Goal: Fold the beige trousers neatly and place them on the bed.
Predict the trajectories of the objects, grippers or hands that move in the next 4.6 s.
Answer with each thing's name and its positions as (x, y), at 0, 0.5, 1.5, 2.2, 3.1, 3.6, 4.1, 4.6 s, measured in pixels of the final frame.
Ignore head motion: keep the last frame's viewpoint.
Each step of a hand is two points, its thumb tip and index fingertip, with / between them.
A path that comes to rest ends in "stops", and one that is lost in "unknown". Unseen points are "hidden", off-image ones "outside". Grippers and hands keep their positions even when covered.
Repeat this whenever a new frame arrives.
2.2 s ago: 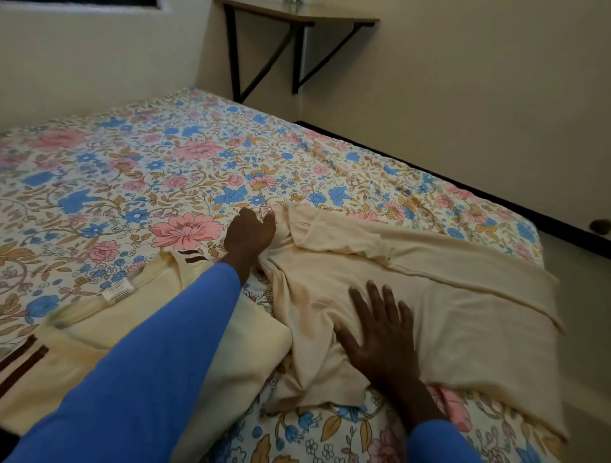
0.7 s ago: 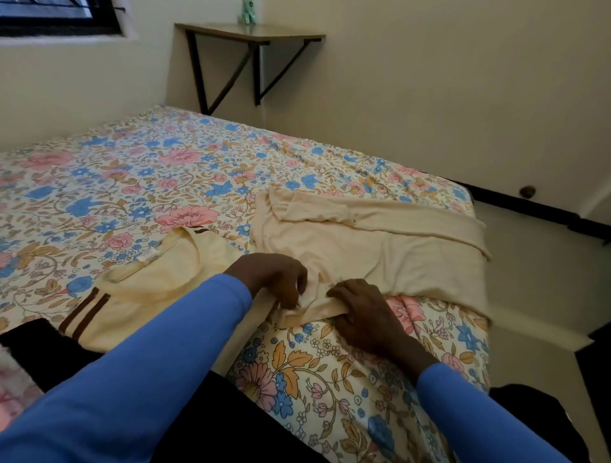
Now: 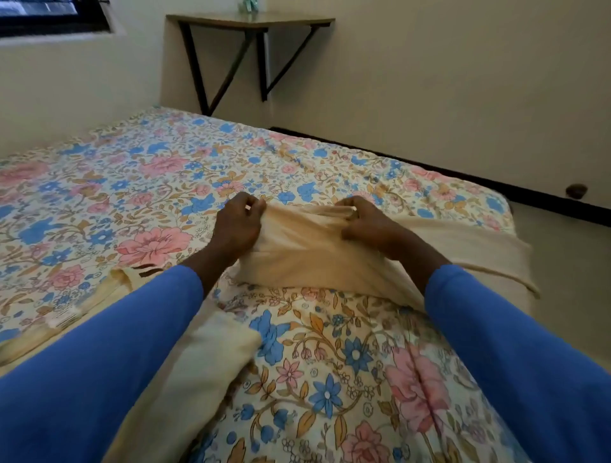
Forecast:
beige garment: (372, 263) (385, 251) (397, 246) (381, 248) (384, 251) (388, 250) (401, 251) (393, 251)
left hand: (262, 196)/(260, 206) (299, 216)/(285, 209) (454, 265)/(442, 275) (465, 280)/(454, 264) (461, 296)/(457, 284) (459, 294)/(456, 283) (473, 305)/(475, 299) (349, 231)/(342, 217)
right hand: (344, 230)/(341, 205) (351, 234)/(360, 214) (588, 265)/(581, 260) (525, 296)/(525, 312) (526, 310)/(523, 318) (533, 322)/(531, 321) (483, 239)/(478, 233) (392, 269)/(396, 246)

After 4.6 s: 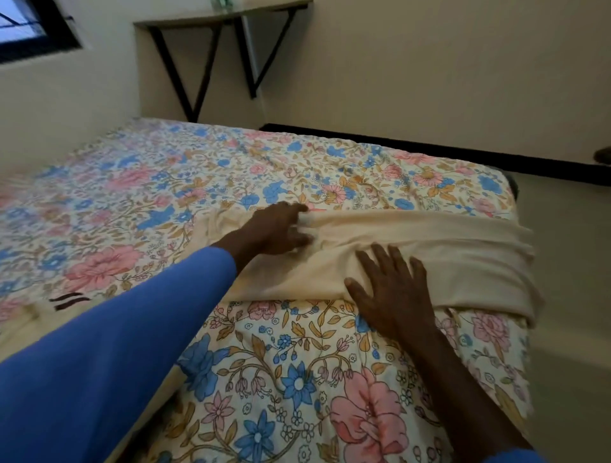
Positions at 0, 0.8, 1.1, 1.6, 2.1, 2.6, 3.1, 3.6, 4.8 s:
beige garment: (363, 253) (363, 251) (364, 251) (352, 249) (347, 251) (334, 253) (329, 258) (309, 255) (325, 252)
left hand: (308, 235)/(304, 220) (279, 210)/(270, 201) (247, 194)/(232, 204) (238, 209)/(239, 231) (237, 219)/(236, 196) (240, 247)/(241, 241) (254, 267)/(252, 252) (301, 275)/(299, 253) (275, 296)/(273, 265)
right hand: (351, 278)/(362, 248) (330, 274)/(341, 253) (332, 270)/(345, 259) (302, 214)/(307, 219) (303, 219)/(298, 208) (313, 241)/(322, 223) (316, 233)/(304, 233) (392, 258)/(403, 256) (351, 191)/(369, 188)

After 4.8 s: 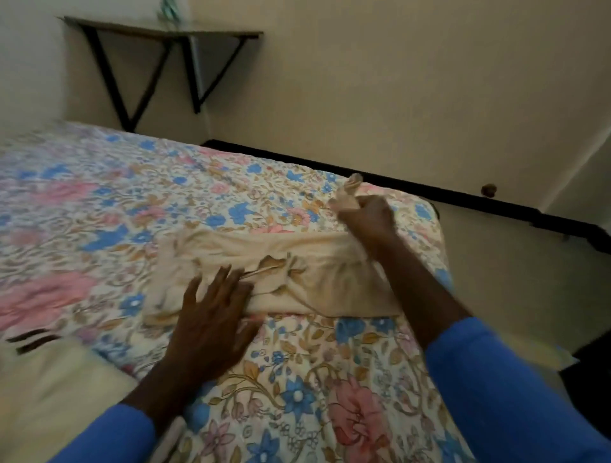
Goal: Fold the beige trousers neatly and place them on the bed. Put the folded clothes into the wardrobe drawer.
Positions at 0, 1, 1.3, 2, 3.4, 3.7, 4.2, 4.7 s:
beige garment: (310, 272) (245, 273) (204, 271) (221, 266) outside stops
left hand: (259, 316)/(251, 286) (198, 293)/(166, 278) (149, 293)/(122, 293) (182, 301)/(178, 290) unknown
right hand: (327, 216)/(339, 213) (275, 214)/(297, 208) (156, 244)/(173, 255) (232, 276)/(240, 260) outside unknown

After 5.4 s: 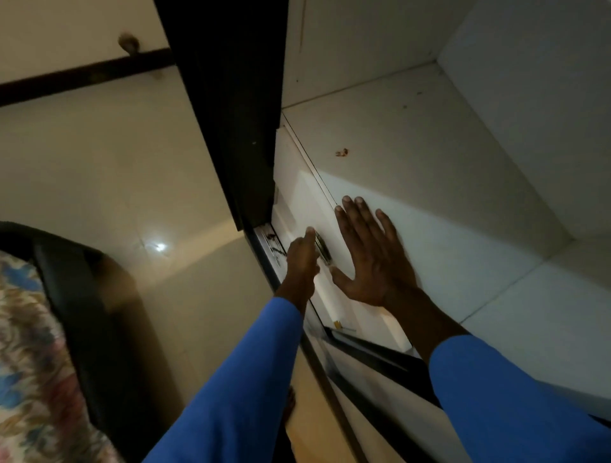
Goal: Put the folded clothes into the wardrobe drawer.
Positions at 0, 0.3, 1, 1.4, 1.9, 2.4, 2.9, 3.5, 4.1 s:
white drawer with metal handle: (323, 248) (320, 249) (277, 269) (253, 276) (190, 309) (174, 326) stops
left hand: (315, 230)/(320, 241) (306, 233)/(314, 240) (260, 240)/(250, 240) (260, 313)/(263, 277) (187, 350)/(191, 315) outside unknown
right hand: (332, 266)/(345, 207) (333, 266)/(345, 207) (325, 258)/(344, 208) (260, 329)/(275, 307) (156, 416)/(208, 356) outside/(71, 378) outside outside outside

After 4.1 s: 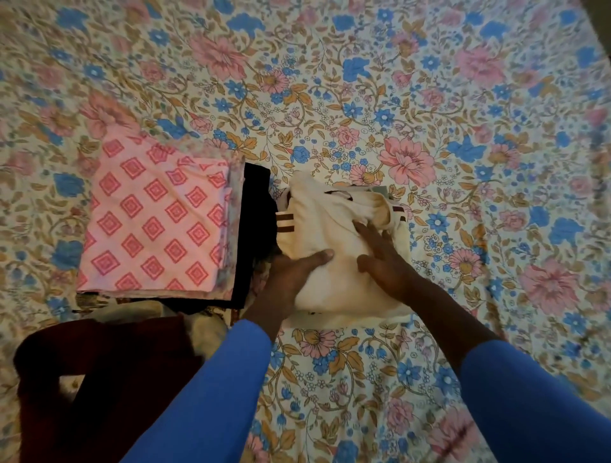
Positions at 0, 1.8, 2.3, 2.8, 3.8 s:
beige garment: (339, 248) hidden outside outside outside
cream shirt with maroon stripes: (348, 310) hidden hidden outside outside

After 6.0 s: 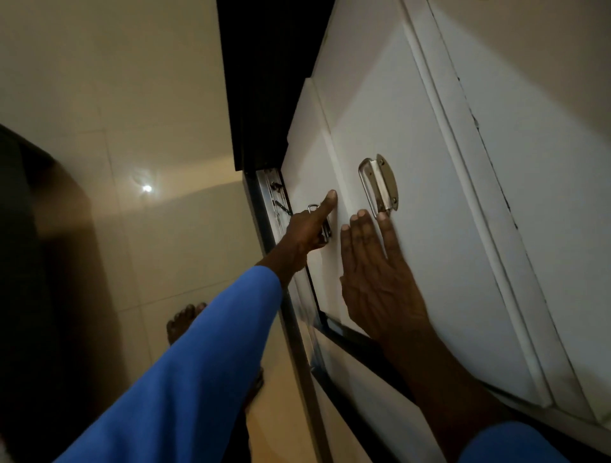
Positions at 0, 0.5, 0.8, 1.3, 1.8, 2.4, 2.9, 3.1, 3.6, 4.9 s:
white drawer with metal handle: (318, 224) (210, 236) (149, 260) (111, 276) stops
left hand: (338, 191)/(330, 216) (233, 254)/(187, 212) (188, 281)/(139, 221) (34, 327)/outside outside unknown
right hand: (349, 269)/(361, 224) (216, 331)/(239, 273) (149, 354)/(183, 286) (68, 361)/(90, 284) outside unknown

